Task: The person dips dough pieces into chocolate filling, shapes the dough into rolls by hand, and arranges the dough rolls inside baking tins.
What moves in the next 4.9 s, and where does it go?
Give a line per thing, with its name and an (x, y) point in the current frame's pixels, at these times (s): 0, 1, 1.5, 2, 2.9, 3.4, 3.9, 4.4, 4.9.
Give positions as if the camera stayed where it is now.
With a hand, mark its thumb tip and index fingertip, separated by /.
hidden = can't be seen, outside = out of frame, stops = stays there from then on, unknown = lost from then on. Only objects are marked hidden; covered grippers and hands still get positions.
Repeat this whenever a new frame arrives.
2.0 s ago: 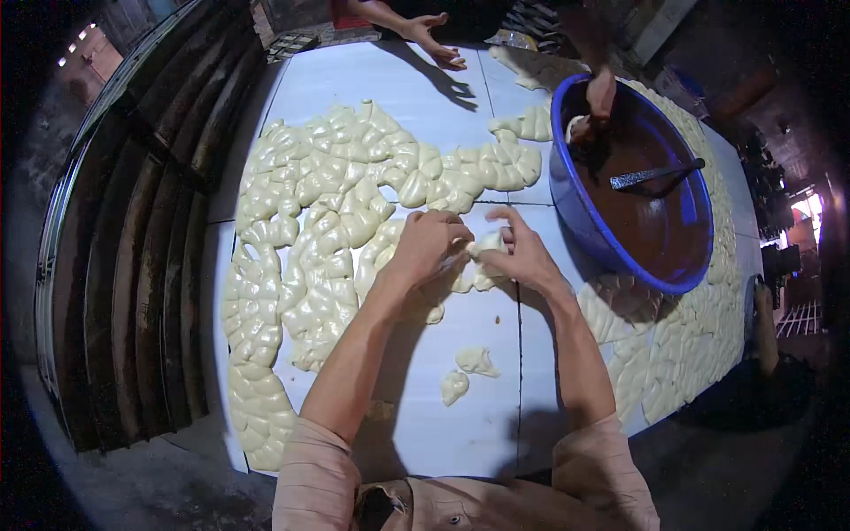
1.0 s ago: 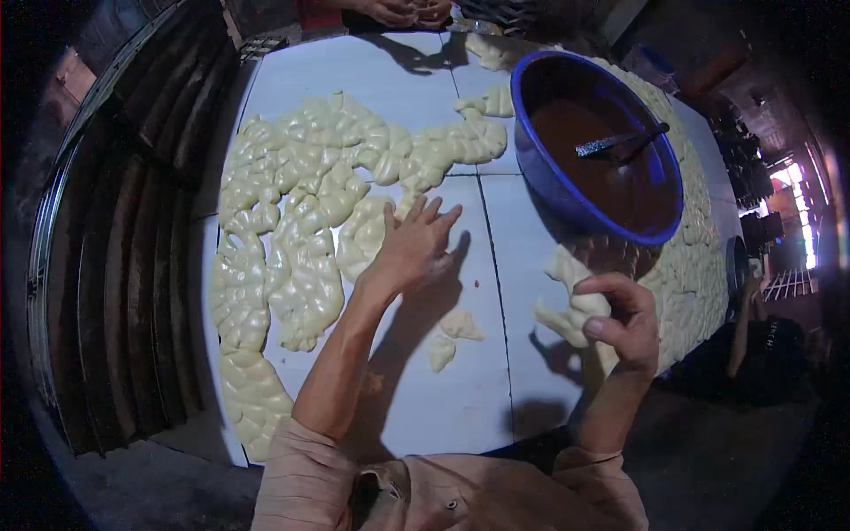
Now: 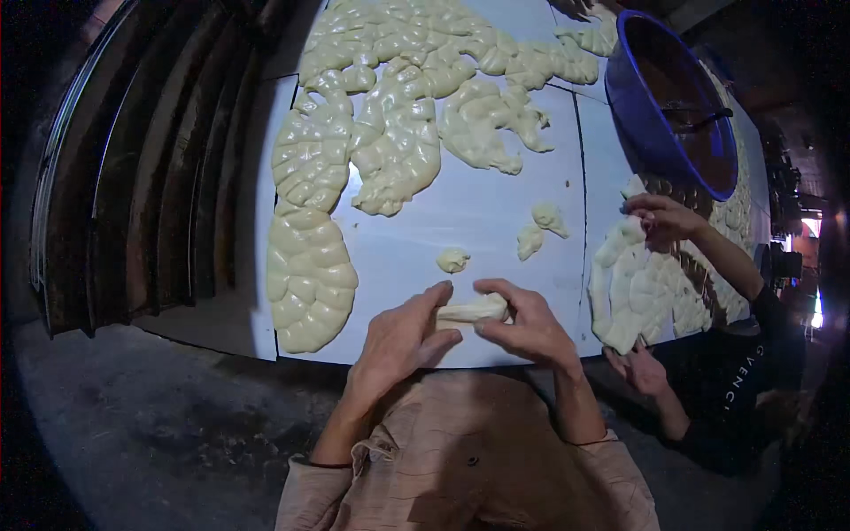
large dough piece: (474, 309) (476, 318) (470, 329) (448, 313) (447, 294) (491, 261) (489, 280) (562, 247) (679, 201)
ragged dough lump: hidden (503, 310) (474, 204) stops
left hand: (461, 339)/(446, 290) (474, 317)/(481, 299) (475, 334)/(469, 269) (446, 331)/(439, 283) (413, 287)/(420, 263) (439, 302)/(416, 225) (485, 287)/(484, 274) (585, 282)/(553, 188) (628, 277)/(605, 193)
right hand: (482, 320)/(486, 293) (492, 324)/(493, 310) (502, 207)/(505, 174) (461, 324)/(466, 298) (442, 307)/(441, 291) (506, 265)/(493, 239) (500, 275)/(512, 235) (570, 253)/(577, 232) (698, 191)/(690, 180)

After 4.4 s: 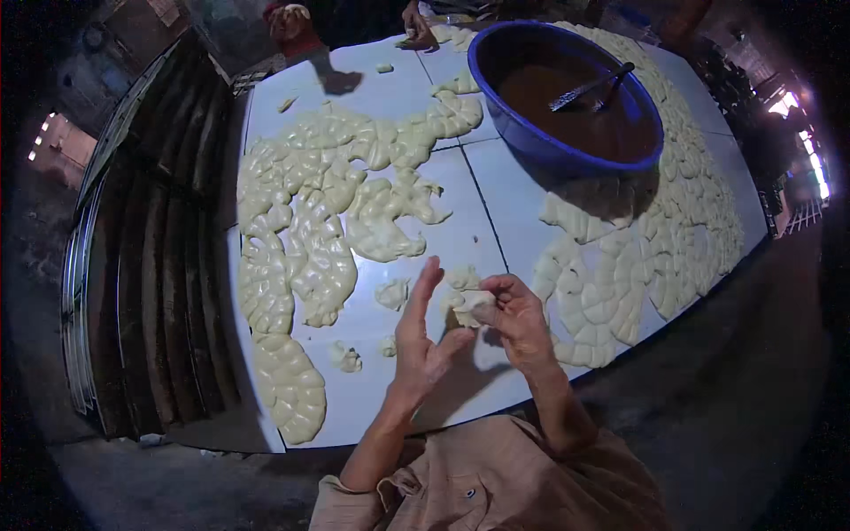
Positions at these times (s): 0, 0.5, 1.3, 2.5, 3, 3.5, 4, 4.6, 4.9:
large dough piece: (467, 307) (567, 207) (544, 148) (448, 274) (445, 287) (433, 315) (423, 374) stops
left hand: (485, 336)/(433, 262) (552, 304)/(501, 235) (507, 293)/(498, 269) (447, 260)/(445, 247) (438, 282)/(445, 270) (424, 306)/(430, 299) (414, 358)/(429, 360) (430, 382)/(422, 360) (404, 362)/(391, 336)
right hand: (477, 310)/(480, 286) (582, 187)/(573, 179) (536, 139)/(535, 142) (455, 266)/(455, 256) (455, 293)/(458, 272) (438, 302)/(441, 295) (437, 373)/(434, 355) (452, 329)/(460, 304) (466, 304)/(461, 283)

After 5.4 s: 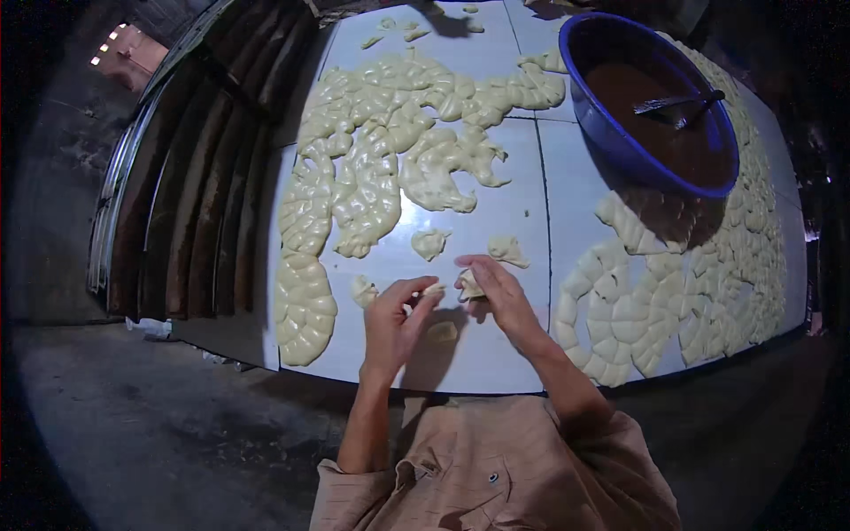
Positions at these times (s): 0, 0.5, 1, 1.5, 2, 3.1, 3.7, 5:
small oval dough piece: (469, 284) (437, 298) (458, 297) (463, 277) (495, 271) (643, 133) (504, 227) (447, 283)
small round dough scrap: (432, 289) (414, 297) (419, 281) (404, 281) stops
left hand: (435, 293)/(431, 279) (427, 302)/(417, 262) (413, 281)/(409, 257) (451, 280)/(454, 275) (484, 288)/(472, 226) (537, 270)/(533, 251) (482, 222)/(490, 218) (445, 285)/(448, 266)
right hand: (478, 264)/(457, 269) (440, 284)/(430, 280) (439, 292)/(440, 294) (475, 266)/(459, 240) (487, 283)/(491, 268) (645, 110)/(632, 120) (521, 235)/(513, 209) (449, 270)/(458, 260)

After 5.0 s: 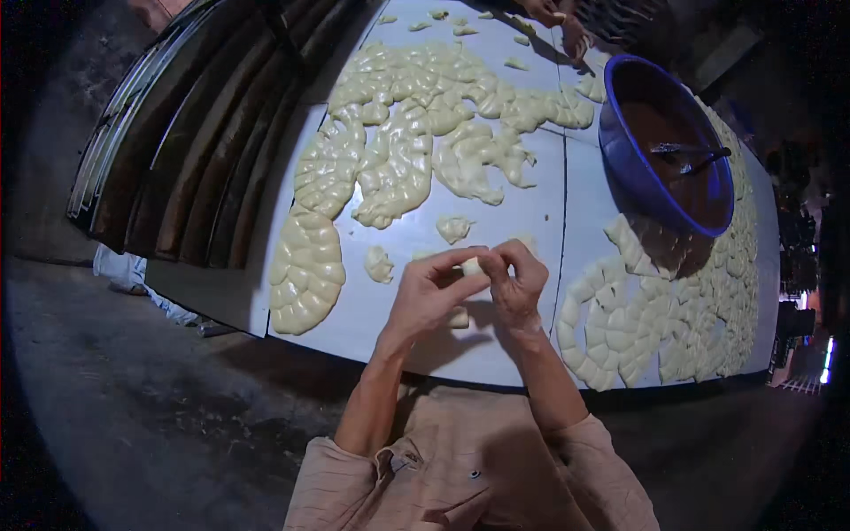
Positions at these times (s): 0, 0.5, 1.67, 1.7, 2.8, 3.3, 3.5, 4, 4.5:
small oval dough piece: (473, 268) (453, 300) hidden hidden (456, 301) (456, 301) (456, 301) (456, 301) hidden
small triangular dough piece: (525, 243) (525, 243) (500, 275) (498, 275) (520, 277) (531, 273) (544, 276) (621, 252) (640, 196)
left hand: (474, 269)/(476, 252) (445, 310)/(426, 268) (489, 269)/(489, 265) (490, 272)/(490, 267) (435, 263)/(431, 239) (528, 276)/(518, 264) (532, 268)/(524, 239) (638, 282)/(603, 206) (558, 260)/(551, 234)
right hand: (481, 255)/(489, 247) (469, 304)/(465, 287) (506, 270)/(501, 262) (507, 269)/(501, 263) (520, 286)/(519, 264) (529, 260)/(531, 254) (551, 262)/(561, 254) (644, 239)/(639, 231) (637, 190)/(637, 190)

